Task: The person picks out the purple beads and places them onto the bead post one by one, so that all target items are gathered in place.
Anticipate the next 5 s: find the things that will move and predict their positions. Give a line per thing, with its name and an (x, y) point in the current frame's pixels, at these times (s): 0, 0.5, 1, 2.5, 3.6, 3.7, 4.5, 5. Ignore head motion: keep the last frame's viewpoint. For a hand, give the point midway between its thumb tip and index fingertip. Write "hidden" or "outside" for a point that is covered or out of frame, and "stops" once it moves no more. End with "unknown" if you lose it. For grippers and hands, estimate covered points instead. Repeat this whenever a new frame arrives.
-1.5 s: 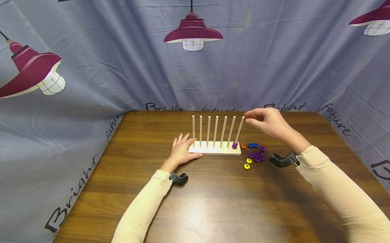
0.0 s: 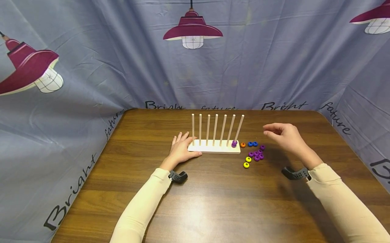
right hand: (269, 130) (271, 137) (272, 141) (266, 147) stops

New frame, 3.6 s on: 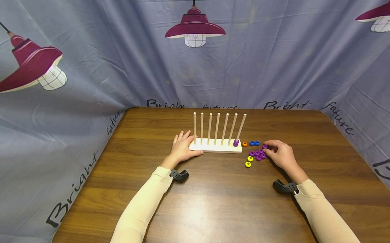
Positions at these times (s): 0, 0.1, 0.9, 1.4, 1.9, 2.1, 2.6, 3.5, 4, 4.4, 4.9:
purple bead: (265, 146) (265, 146) (266, 146) (265, 146) (264, 144) (262, 142) (259, 132) (253, 111) (248, 111) stops
right hand: (269, 147) (269, 147) (270, 146) (270, 146) (268, 144) (266, 141) (262, 132) (256, 111) (251, 111) stops

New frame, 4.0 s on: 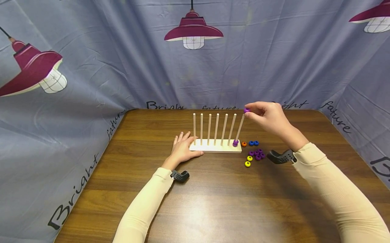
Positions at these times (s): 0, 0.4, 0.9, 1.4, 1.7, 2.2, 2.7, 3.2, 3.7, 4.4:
purple bead: (246, 111) (244, 111) (244, 112) (244, 113) (244, 114) (244, 115) (244, 116) (237, 139) stops
right hand: (249, 111) (247, 112) (247, 112) (247, 113) (248, 114) (248, 115) (248, 116) (249, 116) (249, 118) (253, 121)

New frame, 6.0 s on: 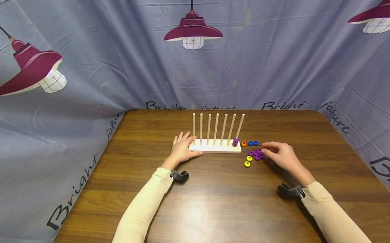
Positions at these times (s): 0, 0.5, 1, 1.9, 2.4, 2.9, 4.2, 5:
right hand: (267, 148) (269, 152) (268, 154) stops

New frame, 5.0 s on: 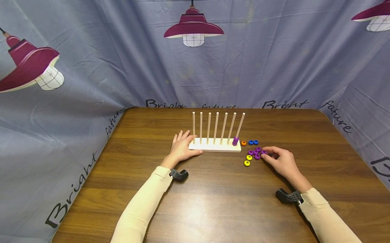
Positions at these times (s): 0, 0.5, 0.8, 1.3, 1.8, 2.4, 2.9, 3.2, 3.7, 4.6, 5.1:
purple bead: (264, 153) (264, 150) (262, 148) (259, 138) (254, 127) (251, 112) (245, 110) (245, 110) (244, 112) (243, 116) (237, 136)
right hand: (267, 153) (267, 151) (266, 148) (261, 139) (257, 128) (254, 113) (248, 111) (247, 112) (247, 113) (247, 116) (248, 116)

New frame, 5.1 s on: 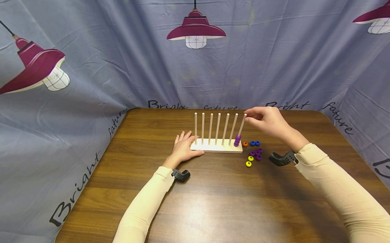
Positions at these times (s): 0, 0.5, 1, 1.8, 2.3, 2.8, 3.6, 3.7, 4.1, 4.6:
right hand: (249, 117) (251, 117) (256, 118) (260, 130) (259, 139) (262, 147) (263, 149) stops

